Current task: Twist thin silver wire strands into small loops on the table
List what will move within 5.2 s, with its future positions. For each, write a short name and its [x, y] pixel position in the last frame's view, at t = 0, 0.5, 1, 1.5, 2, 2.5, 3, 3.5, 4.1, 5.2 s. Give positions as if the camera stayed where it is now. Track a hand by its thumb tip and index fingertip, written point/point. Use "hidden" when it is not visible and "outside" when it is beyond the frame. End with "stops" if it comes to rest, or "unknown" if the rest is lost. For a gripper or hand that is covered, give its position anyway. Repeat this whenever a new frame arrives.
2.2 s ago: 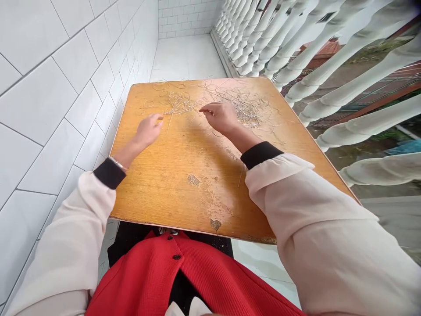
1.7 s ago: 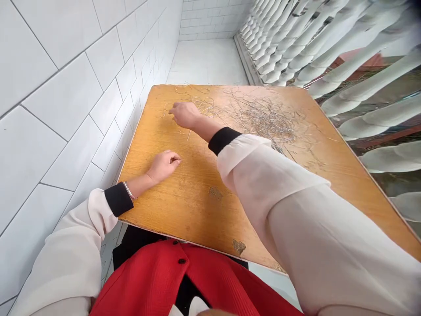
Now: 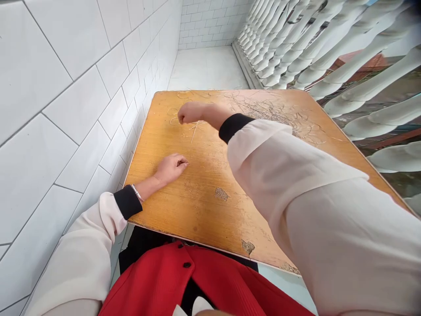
thin silver wire strand: hidden [173, 122] [206, 81] [221, 155] [214, 164] [217, 155] [217, 157] [218, 158] [216, 154] [212, 155]
left hand: [185, 165]/[186, 168] [185, 166]/[187, 169] [183, 163]/[184, 166] [219, 153]/[217, 162] [209, 156]/[211, 161] [207, 154]/[208, 163] [209, 162]/[209, 170] [213, 161]/[207, 169] [213, 161]/[204, 162] [212, 160]/[208, 162]
right hand: [185, 121]/[181, 126] [175, 121]/[172, 122] [215, 74]/[203, 73] [223, 155]/[218, 155] [217, 168]/[215, 170] [223, 162]/[220, 165] [228, 164]/[222, 161] [233, 162]/[223, 160] [228, 161]/[218, 161] [210, 166]/[201, 162]

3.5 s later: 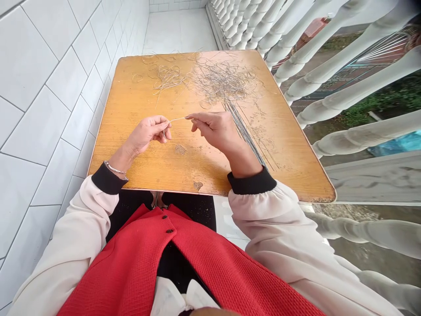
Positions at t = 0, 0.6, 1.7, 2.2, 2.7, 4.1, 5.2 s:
thin silver wire strand: [178, 118] [176, 115] [173, 117] [174, 116] [178, 119] [177, 113] [177, 129]
left hand: [172, 121]/[168, 129] [171, 120]/[166, 124] [174, 121]/[170, 124] [173, 121]/[171, 123] [177, 124]/[174, 124] [178, 117]/[174, 127] [185, 129]/[181, 139]
right hand: [191, 121]/[184, 121] [187, 120]/[180, 123] [172, 128]/[166, 126] [172, 123]/[170, 129] [175, 125]/[178, 132] [173, 122]/[180, 128] [184, 117]/[181, 122]

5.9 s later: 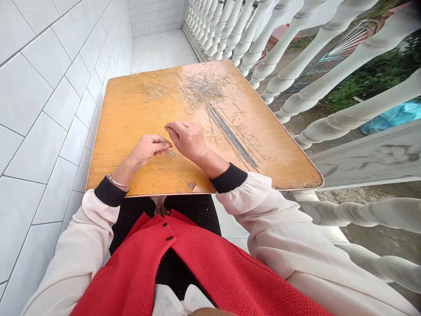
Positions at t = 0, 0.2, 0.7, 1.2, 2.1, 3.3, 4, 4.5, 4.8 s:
thin silver wire strand: [167, 137] [161, 124] [151, 135] [149, 133] [153, 126] [156, 119] [149, 116] [164, 125] [169, 118]
left hand: [172, 147]/[170, 148] [164, 135]/[164, 138] [153, 124]/[154, 127] [147, 124]/[148, 127] [159, 130]/[157, 134] [156, 126]/[158, 130] [154, 125]/[154, 128] [160, 128]/[162, 133] [170, 132]/[167, 137]
right hand: [167, 127]/[163, 129] [164, 126]/[163, 125] [148, 157]/[154, 157] [161, 149]/[162, 150] [168, 132]/[168, 135] [166, 134]/[171, 139] [172, 119]/[171, 125] [166, 121]/[168, 127] [161, 128]/[168, 136]

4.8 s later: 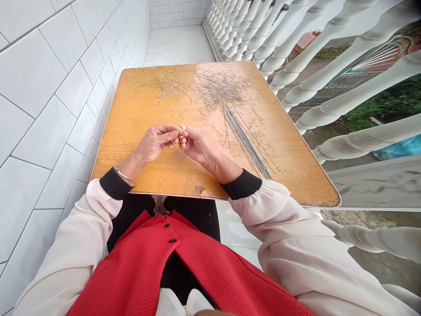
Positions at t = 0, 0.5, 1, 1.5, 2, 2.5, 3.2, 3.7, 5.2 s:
thin silver wire strand: [185, 114] [180, 122] [171, 124] [169, 125] [169, 125] [168, 125] [166, 128] [178, 127] [182, 132]
left hand: [185, 130]/[180, 135] [178, 124]/[171, 132] [172, 131]/[171, 134] [173, 135]/[172, 137] [173, 134]/[173, 135] [172, 129]/[171, 134] [170, 133]/[168, 139] [175, 135]/[175, 142] [173, 151]/[174, 158]
right hand: [173, 125]/[180, 134] [178, 124]/[178, 130] [173, 128]/[174, 130] [178, 137]/[170, 133] [178, 136]/[173, 127] [172, 132]/[181, 146] [169, 138]/[176, 146] [175, 133]/[180, 136] [170, 134]/[179, 140]

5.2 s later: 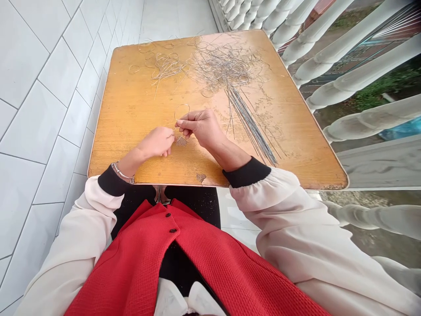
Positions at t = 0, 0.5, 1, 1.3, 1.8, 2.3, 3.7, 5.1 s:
thin silver wire strand: [182, 117] [181, 116] [175, 123] [169, 120] [167, 113] [168, 113] [167, 119] [167, 112]
left hand: [172, 139]/[174, 146] [176, 128]/[177, 135] [178, 119]/[172, 126] [171, 114]/[167, 123] [169, 126]/[171, 125] [169, 124]/[170, 125] [180, 103]/[169, 130] [170, 100]/[170, 125]
right hand: [169, 120]/[178, 126] [168, 119]/[181, 127] [164, 131]/[174, 133] [165, 135]/[171, 135] [165, 126]/[174, 132] [178, 125]/[167, 126] [173, 132]/[176, 141] [175, 126]/[177, 134]

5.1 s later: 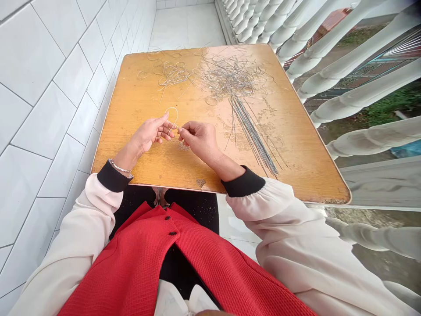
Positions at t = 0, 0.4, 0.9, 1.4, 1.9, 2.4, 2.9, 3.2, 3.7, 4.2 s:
thin silver wire strand: [172, 117] [173, 117] [172, 116] [173, 115] [172, 115] [172, 118] [182, 132] [182, 133] [182, 136] [178, 117]
left hand: [175, 106]/[173, 129] [171, 120]/[175, 131] [173, 127]/[172, 131] [174, 127]/[174, 130] [172, 127]/[172, 126] [170, 125]/[170, 125] [175, 135]/[179, 139] [175, 134]/[176, 140] [175, 136]/[176, 142] [172, 128]/[172, 132]
right hand: [179, 131]/[180, 139] [178, 131]/[180, 138] [177, 132]/[180, 140] [175, 130]/[180, 140] [178, 122]/[179, 133] [170, 139]/[176, 142] [183, 108]/[178, 120] [180, 109]/[180, 123] [175, 120]/[183, 129] [168, 130]/[175, 132]

